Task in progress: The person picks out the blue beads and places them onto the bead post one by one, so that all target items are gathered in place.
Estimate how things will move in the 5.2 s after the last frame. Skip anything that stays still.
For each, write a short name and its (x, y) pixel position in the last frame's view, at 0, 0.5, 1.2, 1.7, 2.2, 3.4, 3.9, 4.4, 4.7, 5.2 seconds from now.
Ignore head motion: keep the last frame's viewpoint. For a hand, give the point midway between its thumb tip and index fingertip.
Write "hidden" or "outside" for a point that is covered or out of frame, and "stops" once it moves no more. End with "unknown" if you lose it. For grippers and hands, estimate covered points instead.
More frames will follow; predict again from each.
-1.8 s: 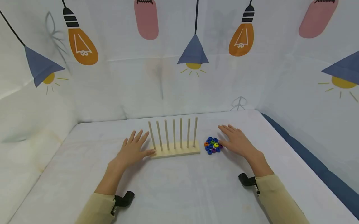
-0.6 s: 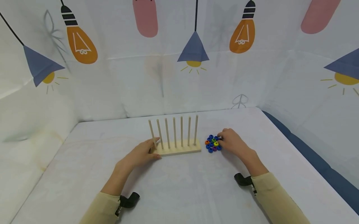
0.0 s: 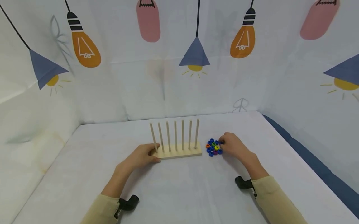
blue bead: (221, 142) (220, 140) (219, 133) (211, 129) (207, 123) (201, 116) (198, 117) (197, 119) (197, 121) (197, 125)
right hand: (222, 145) (220, 142) (219, 135) (212, 130) (207, 125) (201, 117) (198, 118) (197, 121) (197, 122) (197, 127)

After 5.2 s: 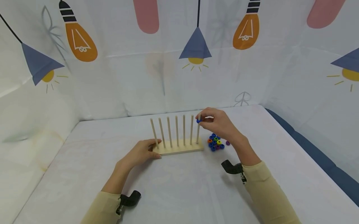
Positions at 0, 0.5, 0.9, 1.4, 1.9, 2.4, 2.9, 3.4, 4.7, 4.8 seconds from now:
blue bead: (199, 121) (198, 126) (197, 132) (197, 136) (197, 140) stops
right hand: (199, 123) (198, 128) (198, 134) (197, 138) (197, 141) (196, 143) (196, 144) (200, 139) (217, 133) (218, 134)

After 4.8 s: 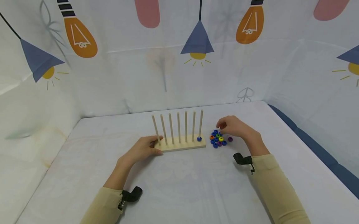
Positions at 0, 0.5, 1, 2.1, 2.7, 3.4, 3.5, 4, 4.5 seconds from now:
blue bead: (220, 134) (220, 131) (219, 131) (215, 123) (212, 118) (208, 114) (207, 112) (204, 109) (202, 109)
right hand: (221, 131) (221, 132) (221, 132) (216, 124) (212, 119) (208, 114) (208, 113) (205, 110) (202, 110)

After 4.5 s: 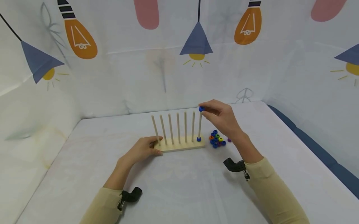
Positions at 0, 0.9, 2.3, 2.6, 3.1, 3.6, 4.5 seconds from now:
blue bead: (201, 109) (200, 114) (199, 124) (199, 128) (199, 132) (198, 136) (198, 137)
right hand: (202, 110) (200, 115) (200, 127) (199, 130) (199, 134) (199, 137) (198, 139)

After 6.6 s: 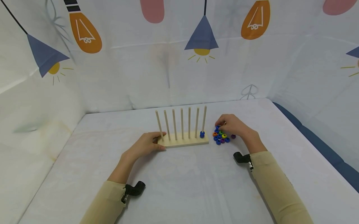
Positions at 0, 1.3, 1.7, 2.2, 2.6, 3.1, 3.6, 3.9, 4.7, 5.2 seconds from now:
blue bead: (218, 128) (218, 125) (216, 123) (213, 118) (211, 115) (213, 110) (211, 105) (208, 104) (205, 107) (204, 111)
right hand: (219, 128) (219, 125) (217, 123) (214, 119) (212, 116) (214, 111) (212, 106) (210, 105) (206, 108) (205, 111)

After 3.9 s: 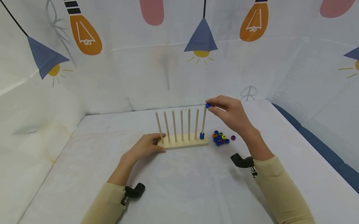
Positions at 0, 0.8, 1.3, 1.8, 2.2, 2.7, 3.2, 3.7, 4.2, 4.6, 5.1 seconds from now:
blue bead: (208, 105) (205, 108) (204, 112) (203, 116) (203, 119) (203, 124) (202, 127) (202, 131) stops
right hand: (209, 106) (205, 109) (205, 112) (205, 118) (204, 122) (204, 125) (203, 130) (202, 133) (202, 134) (206, 133) (210, 130)

